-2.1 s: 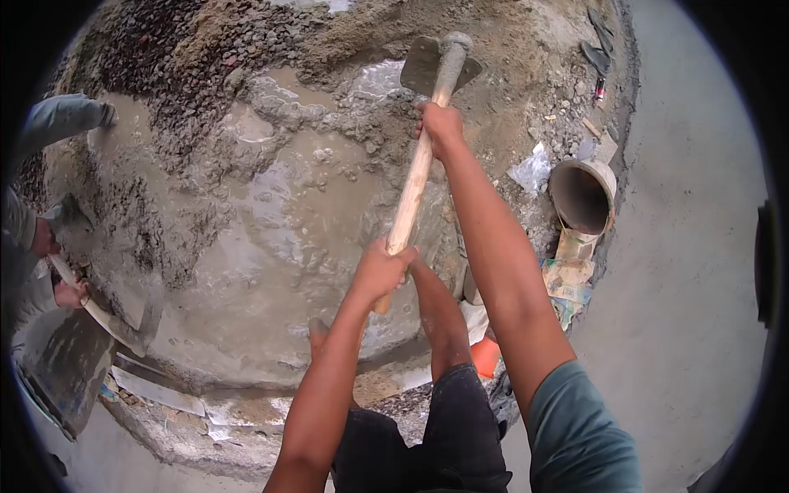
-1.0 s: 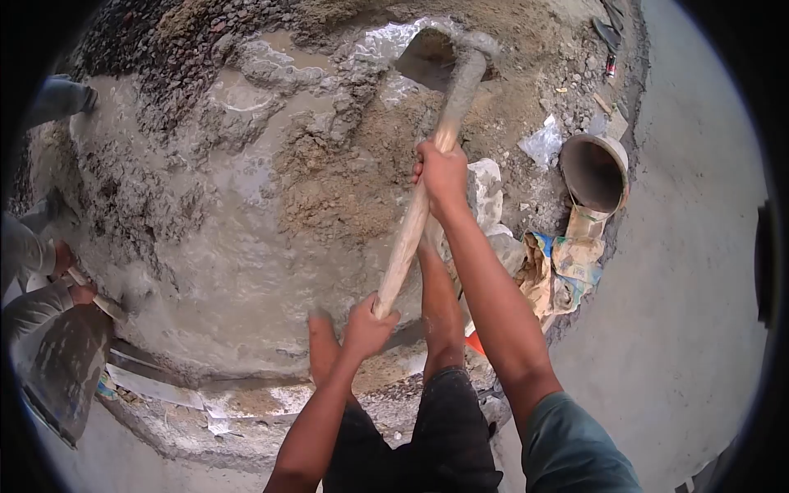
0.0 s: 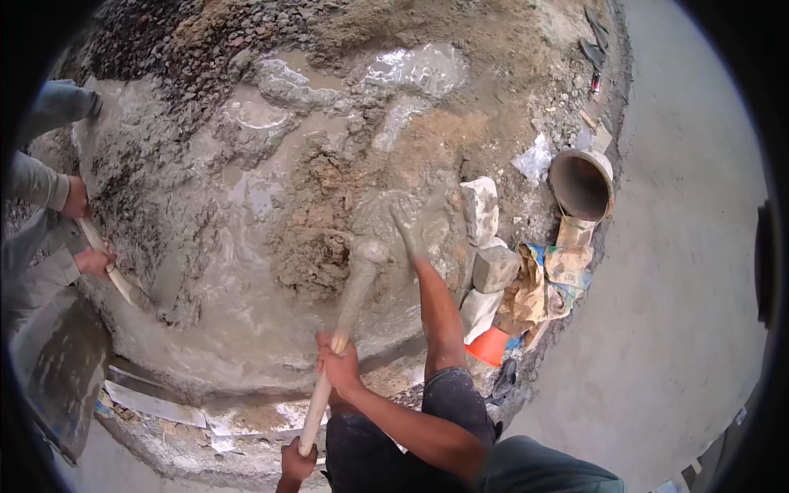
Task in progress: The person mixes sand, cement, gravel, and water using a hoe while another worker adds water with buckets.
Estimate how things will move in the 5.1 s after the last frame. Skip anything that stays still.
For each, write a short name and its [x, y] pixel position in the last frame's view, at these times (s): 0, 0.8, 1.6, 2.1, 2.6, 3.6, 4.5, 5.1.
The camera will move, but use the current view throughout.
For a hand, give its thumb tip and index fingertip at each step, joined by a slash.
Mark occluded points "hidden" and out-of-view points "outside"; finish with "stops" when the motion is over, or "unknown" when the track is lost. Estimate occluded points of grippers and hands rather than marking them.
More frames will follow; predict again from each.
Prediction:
wooden-handled hoe: [339, 341] [334, 235] [365, 120] [337, 254] [384, 270] [336, 333] [306, 259] [359, 198]
left hand: [316, 446]/[311, 443] [349, 371]/[346, 372] [331, 235]/[324, 235] [341, 390]/[329, 380] [323, 366]/[318, 354] [326, 428]/[320, 424] [369, 374]/[364, 377] [410, 313]/[399, 314]
right hand: [321, 344]/[325, 340] [324, 235]/[336, 233] [362, 88]/[363, 93] [323, 255]/[323, 258] [341, 286]/[351, 282] [305, 353]/[310, 351] [294, 265]/[304, 264] [341, 232]/[345, 226]

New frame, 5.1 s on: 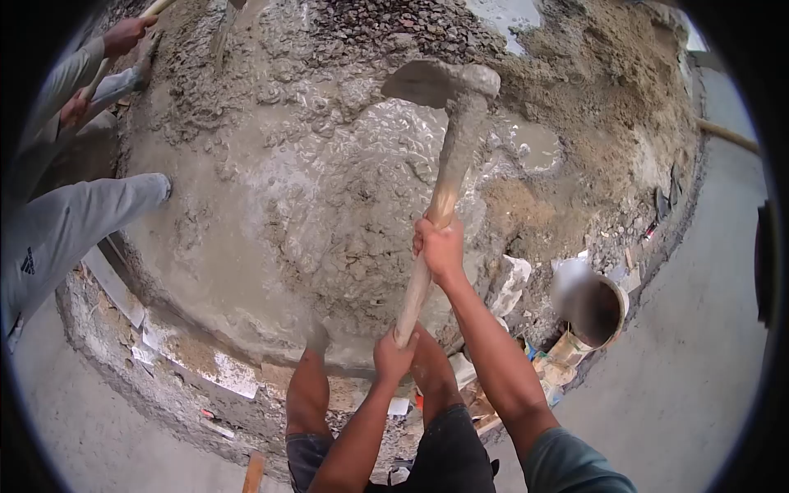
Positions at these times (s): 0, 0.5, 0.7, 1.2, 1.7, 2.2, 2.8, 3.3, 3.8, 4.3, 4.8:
wooden-handled hoe: [441, 207] [413, 204] [371, 265] [306, 365] [459, 243] [322, 328] [373, 325] [356, 318] [261, 353] [381, 270] [296, 313]
left hand: [417, 334]/[405, 330] [417, 314]/[414, 317] [360, 377]/[358, 380] [239, 428]/[234, 422] [387, 329]/[387, 317] [251, 416]/[249, 405] [281, 396]/[277, 384] [286, 375]/[286, 363] [191, 416]/[187, 409] [291, 344]/[290, 332] [236, 402]/[233, 392]
right hand: [418, 222]/[423, 219] [407, 168]/[406, 177] [374, 238]/[379, 244] [277, 361]/[282, 365] [467, 215]/[466, 219] [323, 309]/[319, 312] [354, 316]/[357, 321] [374, 292]/[372, 294] [253, 344]/[254, 345] [380, 246]/[380, 251] [298, 295]/[298, 299]

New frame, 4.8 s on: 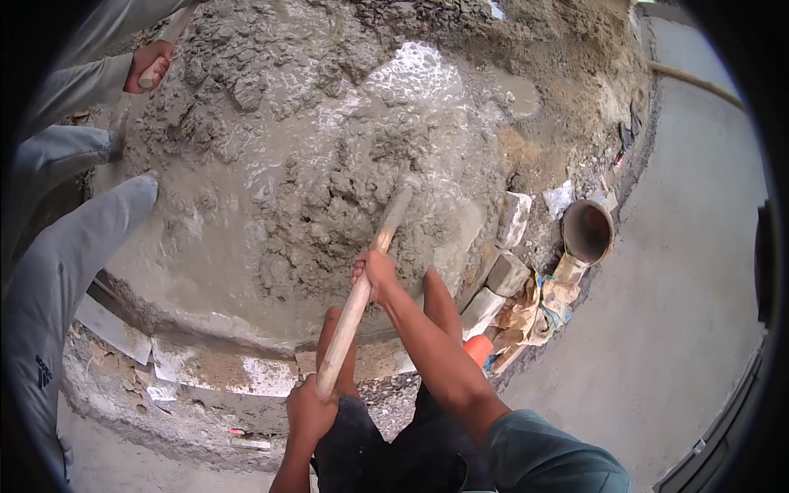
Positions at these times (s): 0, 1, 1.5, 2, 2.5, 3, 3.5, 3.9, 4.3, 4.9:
wooden-handled hoe: [370, 271] outside [503, 27] [467, 73] [535, 33] [495, 52] [452, 129] [454, 222] [522, 80] [364, 279]
left hand: [331, 391]/[321, 382] [516, 82]/[503, 86] [520, 97]/[516, 99] [503, 169]/[497, 169] [519, 111]/[510, 113] [528, 119]/[524, 123] [490, 216]/[489, 219] [496, 335]/[489, 339] [515, 155]/[503, 152] [345, 386]/[334, 373]
right hand: [359, 256]/[361, 259] outside [486, 16]/[505, 13] [453, 74]/[464, 67] [522, 18]/[528, 27] [477, 40]/[483, 42] [433, 129]/[447, 119] [450, 243]/[456, 232] [513, 62]/[514, 68] [358, 265]/[359, 268]

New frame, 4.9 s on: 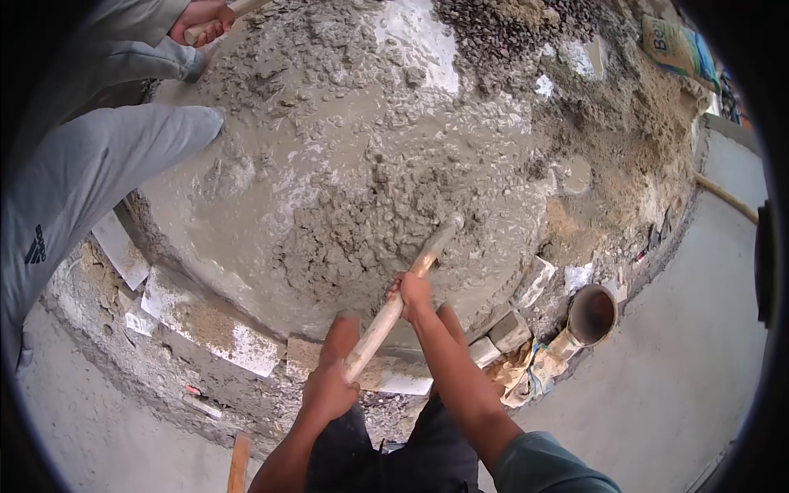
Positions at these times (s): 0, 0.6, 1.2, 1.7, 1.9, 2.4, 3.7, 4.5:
wooden-handled hoe: [403, 290] [365, 320] [338, 338] [500, 335] [631, 261] hidden [449, 421] [443, 437]
left hand: [353, 383]/[345, 368] [296, 414]/[289, 406] [369, 444]/[356, 437] outside outside outside/[337, 492] [169, 436]/[174, 434] [108, 409]/[114, 406]
right hand: [397, 276]/[398, 278] [332, 320]/[339, 321] [326, 337]/[329, 341] [488, 298]/[497, 304] [610, 259]/[619, 264] [593, 413]/[600, 413] [447, 453]/[452, 456] [428, 450]/[428, 452]

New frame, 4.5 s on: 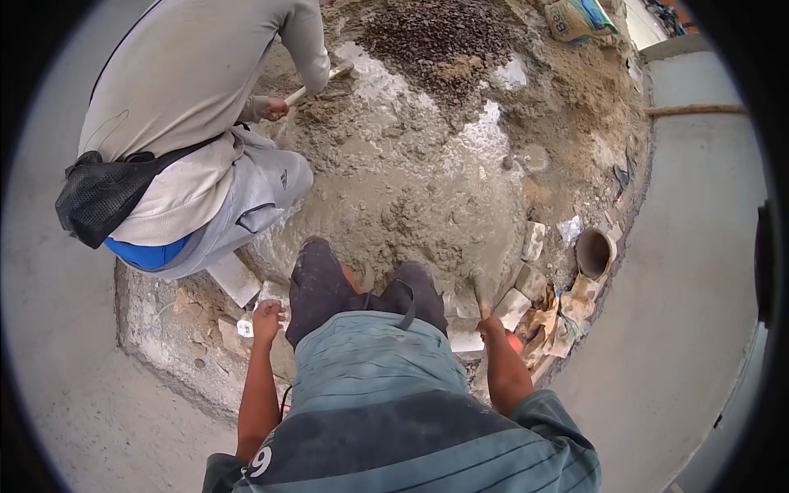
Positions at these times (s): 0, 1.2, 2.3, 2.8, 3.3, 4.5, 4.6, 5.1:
wooden-handled hoe: [486, 314] [471, 377] [540, 330] [518, 321] [550, 315] [642, 169] [640, 162] hidden
left hand: [277, 302]/[280, 304] [361, 235]/[358, 238] [398, 252]/[396, 257] [398, 238]/[398, 242] [437, 195]/[434, 199] [524, 151]/[522, 156] [524, 170]/[524, 176] [529, 198]/[530, 200]
right hand: [480, 327]/[481, 331] [461, 392]/[463, 395] [531, 346]/[533, 347] [505, 336]/[509, 339] [539, 325]/[541, 330] [637, 172]/[639, 175] [638, 171]/[640, 172] [643, 183]/[645, 184]

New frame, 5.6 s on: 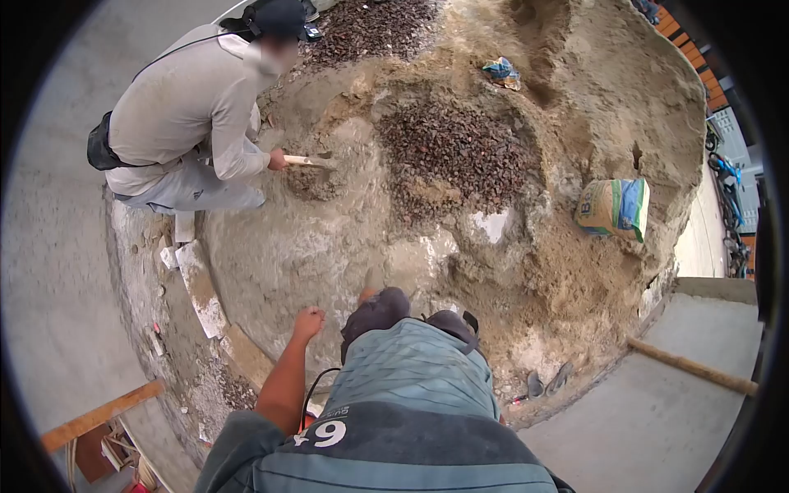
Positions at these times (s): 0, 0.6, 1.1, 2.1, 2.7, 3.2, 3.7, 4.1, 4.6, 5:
wooden-handled hoe: hidden hidden [495, 398] [444, 401] [538, 352] [567, 238] [514, 249] [495, 246] [453, 268] [536, 248]
left hand: [322, 312]/[323, 316] [342, 281]/[339, 276] outside [327, 159]/[336, 109] [473, 265]/[470, 261] [519, 270]/[514, 268] [492, 268]/[488, 269] [457, 270]/[451, 272] [402, 290]/[399, 289] [487, 281]/[486, 281]
right hand: [483, 413]/[486, 415] [488, 412]/[493, 414] [481, 411]/[487, 412] [427, 401]/[429, 407] [530, 350]/[536, 354] [568, 223]/[570, 229] [523, 238]/[523, 241] [498, 242]/[498, 243] [451, 255]/[453, 258] [533, 242]/[533, 245]

